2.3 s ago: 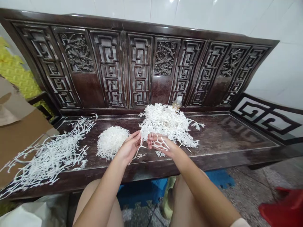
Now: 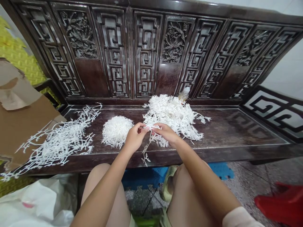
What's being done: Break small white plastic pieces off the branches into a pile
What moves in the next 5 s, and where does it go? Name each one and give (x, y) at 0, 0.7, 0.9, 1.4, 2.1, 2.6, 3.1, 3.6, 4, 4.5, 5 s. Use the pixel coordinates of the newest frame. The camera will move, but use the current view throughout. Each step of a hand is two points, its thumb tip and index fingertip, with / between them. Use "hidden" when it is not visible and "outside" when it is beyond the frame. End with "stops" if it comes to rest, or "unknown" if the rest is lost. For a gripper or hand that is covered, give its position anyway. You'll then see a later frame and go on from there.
white plastic branch with sprigs: (150, 136) (151, 136) (154, 132) (151, 129) (154, 134) (156, 144) (153, 134) (156, 136) (150, 134) (151, 138) (152, 140)
left hand: (148, 128)/(148, 129) (143, 125)/(143, 129) (145, 127)/(144, 132) (145, 129)/(145, 132) (152, 133)/(152, 133) (152, 129)/(154, 138) (151, 125)/(149, 135) (125, 118)/(124, 125) (116, 122)/(111, 119) (151, 131)/(149, 139) (153, 130)/(153, 135)
right hand: (152, 128)/(152, 129) (154, 127)/(156, 130) (155, 126)/(155, 125) (154, 128)/(152, 128) (152, 132)/(153, 136) (151, 134)/(154, 139) (151, 130)/(156, 135) (159, 127)/(161, 132) (150, 130)/(151, 134) (149, 133)/(148, 136) (155, 129)/(157, 134)

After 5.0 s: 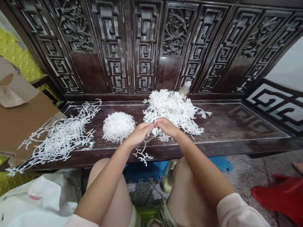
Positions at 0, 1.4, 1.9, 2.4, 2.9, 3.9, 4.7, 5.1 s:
white plastic branch with sprigs: (152, 136) (162, 126) (161, 132) (161, 132) (158, 132) (158, 130) (155, 132) (156, 137)
left hand: (153, 125)/(153, 131) (126, 117)/(126, 122) (124, 116)/(122, 116) (138, 121)/(138, 118) (151, 127)/(148, 134) (152, 128)/(151, 134) (118, 121)/(117, 120) (152, 131)/(154, 130)
right hand: (155, 125)/(157, 129) (161, 121)/(160, 123) (155, 126)/(155, 129) (153, 127)/(153, 130) (153, 127)/(154, 130) (152, 127)/(153, 130) (149, 130)/(149, 133) (150, 135)/(149, 139)

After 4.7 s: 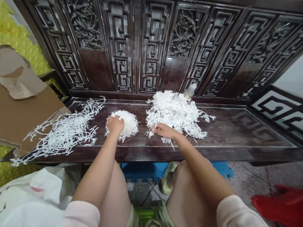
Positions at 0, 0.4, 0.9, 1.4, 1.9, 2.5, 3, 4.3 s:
white plastic branch with sprigs: (158, 132) (159, 137) (158, 137) (158, 131) (165, 128) (164, 131) (160, 132) (157, 130)
left hand: (122, 119)/(120, 117) (155, 131)/(157, 130) (156, 130)/(153, 136) (153, 126)/(149, 132) (121, 112)/(122, 116) (155, 124)/(155, 127) (152, 124)/(152, 130) (154, 124)/(151, 132)
right hand: (152, 129)/(152, 133) (153, 135)/(152, 139) (154, 135)/(153, 139) (153, 127)/(155, 131) (164, 121)/(162, 123) (162, 116)/(155, 117) (157, 127)/(155, 118) (153, 129)/(153, 121)

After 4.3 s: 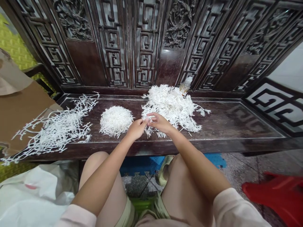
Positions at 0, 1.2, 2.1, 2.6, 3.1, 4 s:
white plastic branch with sprigs: (151, 125) (155, 127) (146, 128) (145, 126) (151, 126) (149, 125)
left hand: (148, 119)/(146, 127) (109, 116)/(110, 120) (146, 119)/(143, 124) (142, 116)/(141, 120) unknown
right hand: (147, 124)/(147, 116) (154, 121)/(156, 126) (146, 125)/(144, 129) (143, 121)/(146, 126) (148, 120)/(149, 125) (147, 118)/(152, 124)

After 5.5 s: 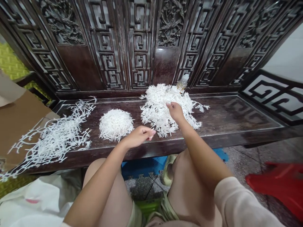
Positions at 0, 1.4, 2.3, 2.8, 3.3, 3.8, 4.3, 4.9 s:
white plastic branch with sprigs: (167, 113) (153, 129) (154, 126) (151, 122) (150, 124) (149, 123) (149, 122) (157, 124)
left hand: (154, 128)/(149, 137) (147, 119)/(144, 127) (150, 121)/(147, 128) (150, 119)/(147, 128) (140, 117)/(141, 119) (145, 118)/(143, 125) (145, 119)/(143, 127) (119, 118)/(117, 120)
right hand: (164, 105)/(168, 112) (146, 118)/(149, 123) (148, 116)/(150, 122) (149, 112)/(153, 119) (145, 118)/(146, 124) (146, 117)/(150, 122) (153, 115)/(155, 119) (152, 117)/(155, 124)

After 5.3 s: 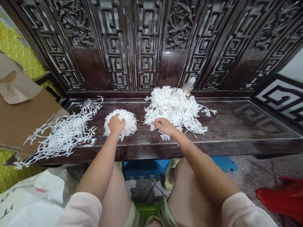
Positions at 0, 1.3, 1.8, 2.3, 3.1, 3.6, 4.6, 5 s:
white plastic branch with sprigs: (159, 127) (156, 124) (170, 125) (162, 130) (155, 127) (157, 130) (169, 118) (157, 122)
left hand: (123, 119)/(120, 115) (151, 120)/(146, 129) (141, 116)/(141, 124) (116, 117)/(116, 121) (147, 120)/(147, 125) (151, 124)/(149, 130) (144, 119)/(146, 123) (143, 120)/(144, 125)
right hand: (152, 122)/(156, 128) (152, 118)/(155, 123) (167, 118)/(170, 115) (153, 122)/(154, 122) (152, 125)/(155, 119) (151, 126)/(150, 124) (174, 110)/(173, 115) (150, 115)/(149, 118)

